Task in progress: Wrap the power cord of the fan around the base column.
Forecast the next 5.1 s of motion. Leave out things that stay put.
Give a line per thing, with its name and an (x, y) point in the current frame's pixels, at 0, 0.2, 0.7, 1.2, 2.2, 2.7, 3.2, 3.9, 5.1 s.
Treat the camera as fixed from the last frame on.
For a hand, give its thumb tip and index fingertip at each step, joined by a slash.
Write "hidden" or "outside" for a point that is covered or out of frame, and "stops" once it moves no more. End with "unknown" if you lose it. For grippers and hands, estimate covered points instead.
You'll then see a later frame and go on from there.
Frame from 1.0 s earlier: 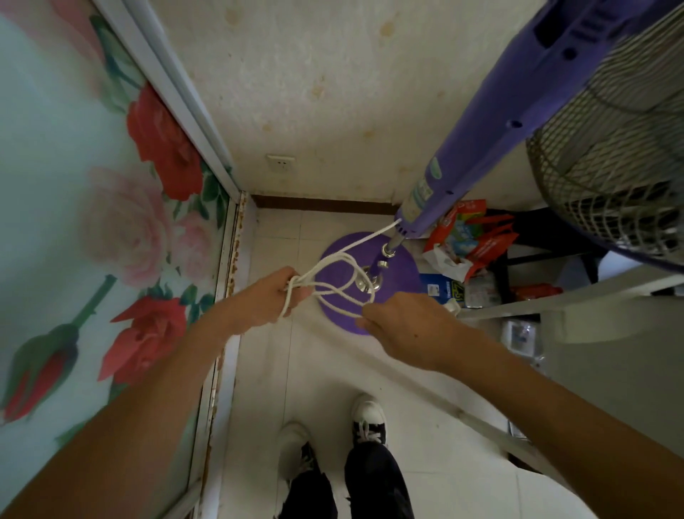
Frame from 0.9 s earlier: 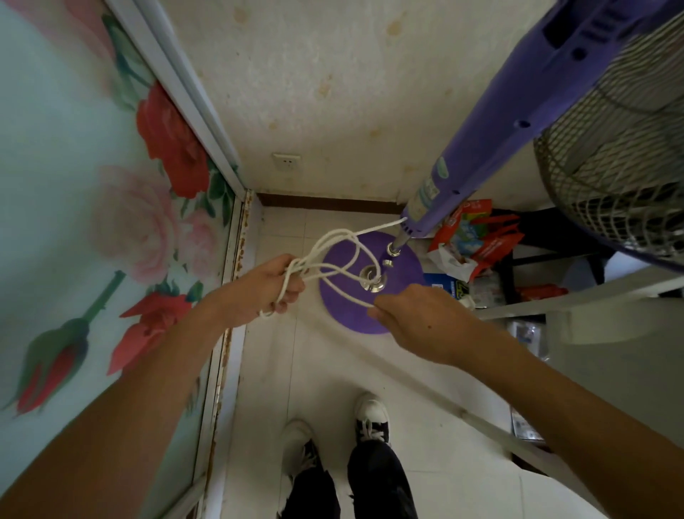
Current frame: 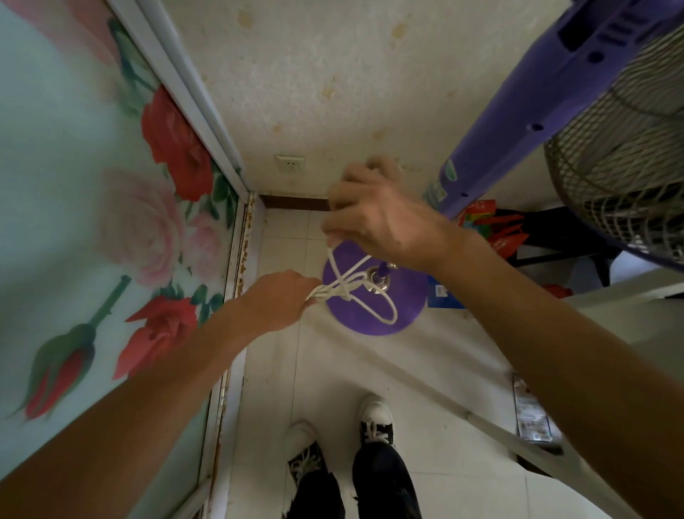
white power cord: (344, 287) (342, 280) (330, 281) (343, 279) (327, 241) (337, 287) (342, 286) (333, 274) (374, 297)
left hand: (322, 296)/(315, 294) (325, 292)/(320, 289) (322, 298)/(313, 311) (327, 292)/(327, 301) (307, 257)/(306, 271) (296, 289)/(297, 293) (324, 285)/(324, 277) (327, 282)/(336, 279) (351, 318)/(353, 311)
right hand: (333, 233)/(340, 234) (324, 214)/(322, 212) (281, 232)/(287, 233) (343, 247)/(350, 250) (339, 312)/(347, 318) (352, 334)/(357, 332) (344, 263)/(344, 270) (385, 299)/(379, 290) (376, 268)/(379, 284)

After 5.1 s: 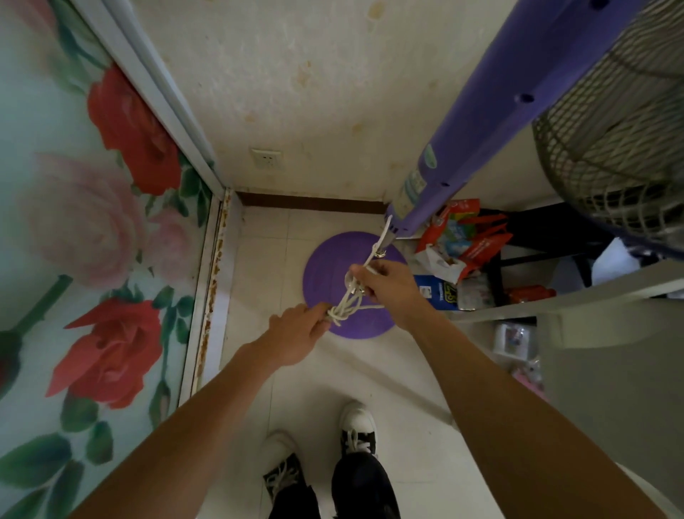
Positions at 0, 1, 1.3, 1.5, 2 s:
white power cord: (352, 297) (356, 262) (355, 267) (353, 267) (361, 271)
left hand: (327, 320)/(330, 313) (332, 287)/(337, 262) (335, 292)/(344, 265) (332, 293)/(340, 266) (323, 297)/(331, 272)
right hand: (353, 266)/(358, 283) (371, 276)/(379, 255) (367, 282)/(393, 262) (363, 281)/(389, 259) (385, 295)/(402, 267)

